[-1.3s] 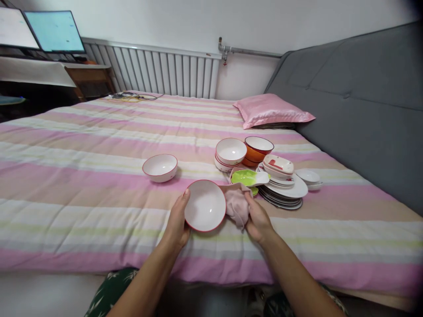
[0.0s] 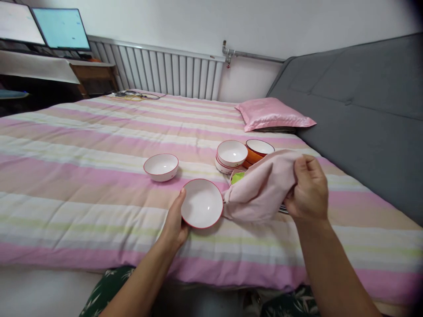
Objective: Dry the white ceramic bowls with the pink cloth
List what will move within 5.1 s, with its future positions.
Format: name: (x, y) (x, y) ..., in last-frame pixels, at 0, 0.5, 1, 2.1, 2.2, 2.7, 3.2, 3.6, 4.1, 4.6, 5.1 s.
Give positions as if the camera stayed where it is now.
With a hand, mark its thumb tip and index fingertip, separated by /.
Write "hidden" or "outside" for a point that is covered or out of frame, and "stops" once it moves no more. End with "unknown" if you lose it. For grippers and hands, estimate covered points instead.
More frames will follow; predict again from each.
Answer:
white ceramic bowl with red rim: (202, 203) (199, 203) (177, 192) (190, 196) (201, 203) (198, 199) (204, 204) (209, 217) (219, 249) (213, 230) (209, 225)
pink cloth: (264, 188) (268, 173) (273, 152) (240, 216) (242, 217) (211, 222) (215, 225) (223, 229) (237, 231) (232, 221) (227, 225)
left hand: (186, 189)/(191, 188) (184, 189)/(188, 187) (159, 183)/(164, 179) (173, 185)/(179, 182) (188, 193)/(190, 191) (194, 193)/(198, 195) (196, 193)/(203, 196) (206, 197)/(213, 196) (221, 211)/(228, 213) (207, 199)/(213, 198) (208, 203)/(210, 195)

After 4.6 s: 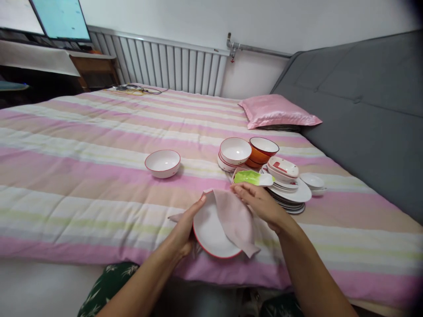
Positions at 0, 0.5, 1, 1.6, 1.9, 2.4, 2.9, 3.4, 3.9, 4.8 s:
white ceramic bowl with red rim: (215, 229) (211, 223) (206, 215) (202, 206) (201, 203) (213, 197) (206, 213) (207, 212) (204, 215) (210, 210)
pink cloth: (235, 220) (230, 224) (223, 220) (215, 218) (213, 220) (225, 220) (217, 203) (218, 202) (215, 207) (221, 230)
left hand: (209, 197)/(215, 196) (211, 201)/(213, 193) (202, 198)/(205, 187) (194, 203)/(190, 188) (192, 214)/(182, 192) (211, 206)/(195, 179) (215, 219)/(202, 189) (218, 217)/(210, 195) (209, 220)/(210, 202) (202, 219)/(207, 194)
right hand: (234, 187)/(229, 188) (225, 204)/(213, 198) (220, 198)/(214, 193) (211, 199)/(209, 199) (205, 206)/(205, 202) (233, 194)/(226, 183) (231, 200)/(217, 187) (231, 201)/(218, 188) (225, 204)/(212, 190) (227, 208)/(216, 194)

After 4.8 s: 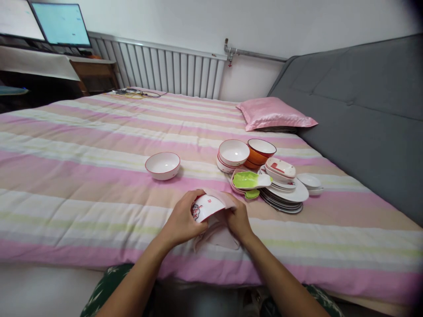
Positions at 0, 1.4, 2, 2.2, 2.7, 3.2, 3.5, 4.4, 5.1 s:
white ceramic bowl with red rim: (210, 210) (212, 216) (213, 212) (211, 213) (212, 222) (215, 216) (216, 213) (212, 223) (215, 214)
pink cloth: (221, 231) (223, 205) (228, 220) (224, 204) (218, 211) (227, 203) (229, 225) (218, 210) (227, 202)
left hand: (202, 220)/(207, 195) (214, 221)/(214, 205) (210, 221)/(212, 199) (213, 222)/(213, 199) (215, 228)/(216, 207) (217, 224)/(217, 203) (213, 225)/(215, 198) (218, 226)/(216, 202) (218, 221)/(214, 194)

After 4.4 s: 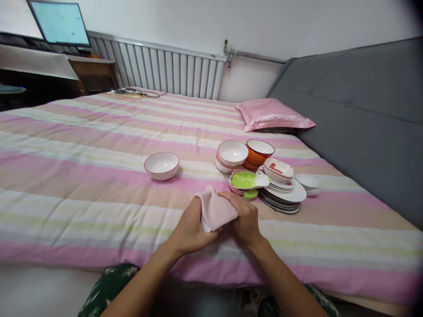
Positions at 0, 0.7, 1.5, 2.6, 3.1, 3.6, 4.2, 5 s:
white ceramic bowl with red rim: (210, 223) (213, 214) (211, 223) (213, 211) (210, 207) (222, 184) (229, 185) (214, 208)
pink cloth: (217, 210) (225, 202) (213, 210) (227, 226) (226, 223) (225, 219) (224, 222) (226, 225)
left hand: (217, 225)/(214, 201) (216, 221)/(213, 194) (216, 226)/(215, 205) (212, 218)/(209, 191) (211, 212)/(203, 193) (200, 195)/(198, 185) (194, 201)/(192, 207) (200, 197)/(198, 184)

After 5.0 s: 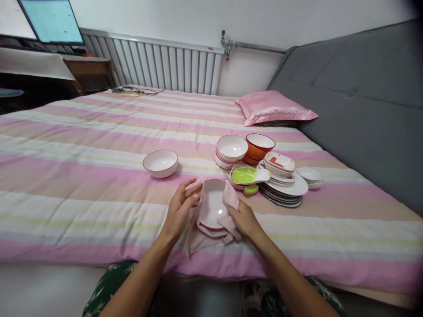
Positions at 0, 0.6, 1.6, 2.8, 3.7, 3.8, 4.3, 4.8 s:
white ceramic bowl with red rim: (214, 204) (213, 205) (217, 212) (217, 206) (215, 213) stops
pink cloth: (227, 220) (227, 222) (229, 225) (227, 227) (226, 230) stops
left hand: (198, 194)/(197, 181) (197, 199)/(192, 191) (202, 201)/(204, 192) (200, 201)/(198, 206) (197, 196)/(197, 199) (197, 195)/(197, 198) (201, 196)/(203, 191) (200, 195)/(202, 193)
right hand: (230, 208)/(225, 201) (230, 209)/(225, 201) (236, 194)/(230, 186) (235, 196)/(233, 189) (233, 203)/(226, 188) stops

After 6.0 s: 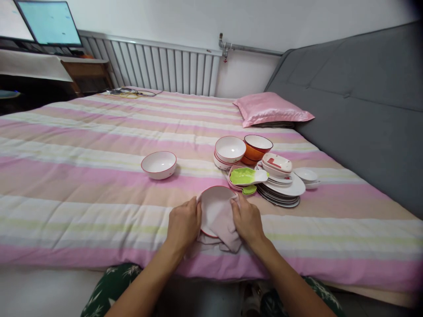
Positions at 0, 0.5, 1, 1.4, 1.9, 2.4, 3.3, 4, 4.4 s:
white ceramic bowl with red rim: (215, 210) (215, 213) (218, 208) (216, 207) (215, 211) (212, 207) (203, 199) (191, 185) (209, 216)
pink cloth: (227, 228) (226, 227) (228, 227) (227, 227) (226, 227) (226, 228) (222, 218) (202, 219) (234, 193)
left hand: (199, 203)/(198, 206) (202, 204)/(204, 196) (203, 207)/(200, 212) (198, 203)/(197, 205) (203, 206)/(203, 197) (196, 200)/(194, 203) (185, 198)/(180, 210) (184, 190)/(181, 201) (194, 204)/(184, 216)
right hand: (234, 201)/(232, 198) (236, 201)/(227, 190) (237, 200)/(237, 203) (236, 200)/(233, 195) (236, 201)/(228, 188) (224, 205)/(236, 193) (247, 191)/(248, 189) (234, 199)/(237, 196) (239, 190)/(241, 187)

